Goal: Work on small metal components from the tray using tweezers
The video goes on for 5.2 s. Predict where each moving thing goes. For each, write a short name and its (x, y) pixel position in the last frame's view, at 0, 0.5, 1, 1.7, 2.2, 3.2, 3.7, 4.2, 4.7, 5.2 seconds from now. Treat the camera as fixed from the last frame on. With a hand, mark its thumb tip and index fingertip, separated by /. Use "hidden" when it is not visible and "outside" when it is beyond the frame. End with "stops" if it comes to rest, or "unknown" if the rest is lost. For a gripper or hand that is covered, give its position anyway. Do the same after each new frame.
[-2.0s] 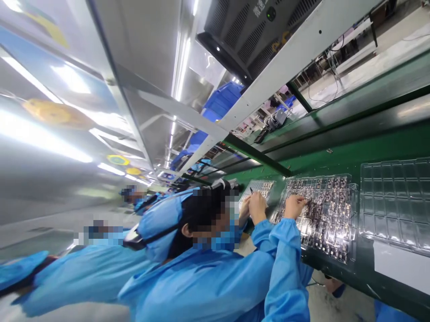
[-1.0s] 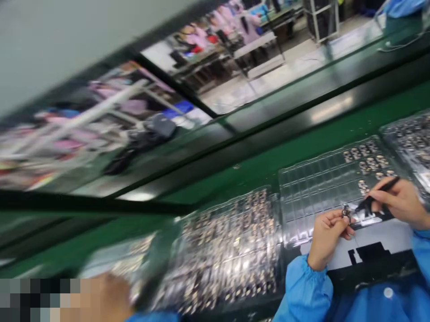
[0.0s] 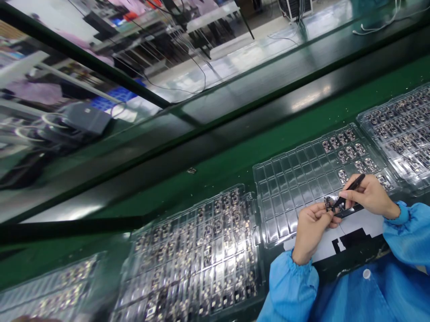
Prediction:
black tweezers: (349, 191) (349, 191) (351, 191) (351, 193) (353, 193) (355, 187) (356, 187) (359, 187) (364, 184) (363, 185)
small metal component: (330, 204) (330, 204) (330, 204) (330, 205) (329, 205) (326, 204) (324, 204) (322, 205) (298, 201) (299, 200)
left hand: (337, 211)/(338, 207) (338, 210)/(338, 207) (338, 211)/(339, 207) (338, 212)/(338, 211) (338, 211)/(337, 209) (332, 210)/(332, 207) (330, 207)/(329, 208) (328, 208)/(325, 206) (300, 201)/(299, 202) (303, 202)/(300, 207)
right hand: (340, 195)/(344, 194) (341, 196)/(345, 195) (340, 195)/(345, 195) (341, 198)/(344, 198) (342, 198)/(343, 198) (346, 191)/(347, 191) (348, 191)/(348, 191) (350, 190)/(351, 190) (354, 188)/(353, 190) (355, 188)/(354, 189)

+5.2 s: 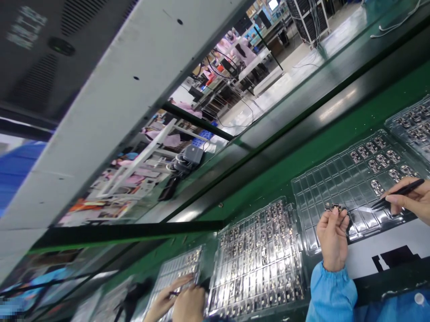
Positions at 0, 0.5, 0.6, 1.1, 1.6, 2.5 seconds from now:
black tweezers: (398, 194) (380, 197) (375, 197) (369, 199) stops
small metal component: (333, 208) (337, 210) (338, 210) (346, 210) (350, 210) (351, 209)
left hand: (336, 210)/(334, 214) (341, 210)/(337, 211) (343, 211)/(339, 212) (349, 211)/(345, 209) (350, 211)/(347, 210) (353, 210)/(347, 207)
right hand: (388, 197)/(387, 198) (368, 199)/(371, 198) (365, 198)/(368, 197) (359, 199)/(362, 199) (357, 200)/(361, 201) (361, 195)/(365, 198)

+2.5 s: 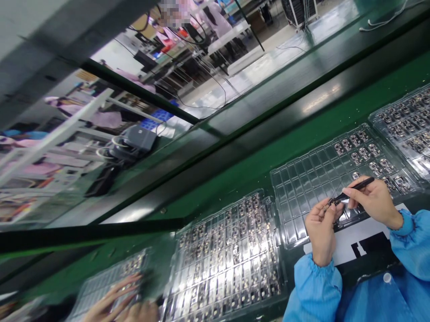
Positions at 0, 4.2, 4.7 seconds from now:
black tweezers: (352, 190) (409, 222) (394, 215)
left hand: (335, 204)/(329, 200) (356, 280)/(363, 268) (389, 257)/(385, 236)
right hand: (345, 189)/(348, 192) (405, 227)/(405, 226) (387, 218)/(389, 219)

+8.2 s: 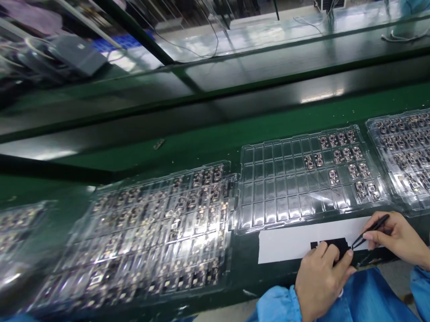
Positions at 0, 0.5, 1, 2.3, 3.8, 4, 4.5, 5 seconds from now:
black tweezers: (370, 231) (372, 232) (369, 235) (381, 241) (328, 224) (323, 227) (321, 231) (324, 258)
white backing sheet with black stickers: (320, 240) (320, 240) (311, 254) (314, 251) (298, 256) stops
left hand: (352, 268)/(352, 252) (344, 280)/(340, 262) (318, 309)/(315, 270) (320, 264)/(317, 242) (308, 255)/(313, 244) (301, 249)/(311, 251) (297, 242)/(295, 251) (295, 236)/(293, 249)
right hand: (363, 233)/(366, 235) (363, 233)/(362, 231) (365, 239)/(361, 234) (372, 244)/(370, 235) (321, 225)/(325, 227) (314, 232)/(318, 233) (312, 237)/(311, 236) (318, 259)/(310, 261)

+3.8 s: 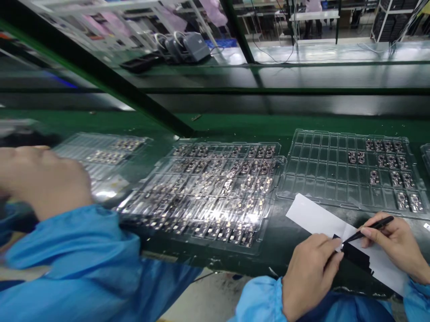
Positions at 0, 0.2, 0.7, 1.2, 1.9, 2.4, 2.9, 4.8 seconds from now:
black tweezers: (368, 230) (366, 230) (368, 232) (369, 259) (375, 231) (375, 231) (375, 231) (372, 238)
left hand: (340, 255)/(346, 246) (336, 246)/(344, 252) (334, 236)/(328, 245) (333, 230)/(328, 242) (333, 234)/(336, 243) (339, 238)/(344, 245) (336, 237)/(342, 247) (338, 222)/(324, 206)
right hand: (361, 228)/(363, 233) (356, 231)/(357, 235) (357, 235)/(355, 234) (359, 259)/(355, 256) (370, 228)/(368, 230) (367, 227)/(368, 230) (365, 226)/(367, 231) (358, 237)/(359, 232)

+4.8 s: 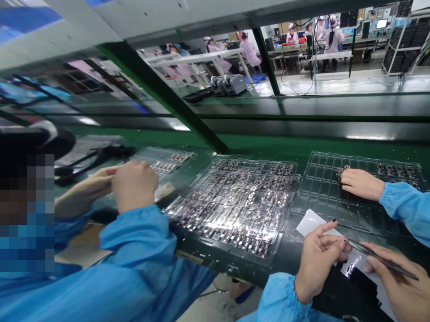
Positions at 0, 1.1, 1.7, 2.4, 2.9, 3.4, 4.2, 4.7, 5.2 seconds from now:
black tweezers: (383, 260) (423, 229) outside (419, 231) (399, 230) (395, 230) (395, 234) (397, 234) (402, 234)
small metal component: hidden hidden (356, 179) (367, 215) (364, 215) stops
left hand: (349, 240)/(336, 225) (347, 185)/(345, 188) (365, 190)/(358, 173) (372, 219)/(360, 210) (367, 220)/(363, 215) (369, 222)/(365, 216) (369, 223)/(360, 214) (366, 224)/(358, 214) (364, 224)/(358, 213)
right hand: (369, 258)/(369, 253) (420, 223)/(414, 225) (425, 223)/(419, 221) (415, 226)/(406, 224) (394, 224)/(388, 226) (390, 226)/(386, 227) (387, 231)/(383, 227) (389, 230)/(384, 226) (393, 229)/(389, 224)

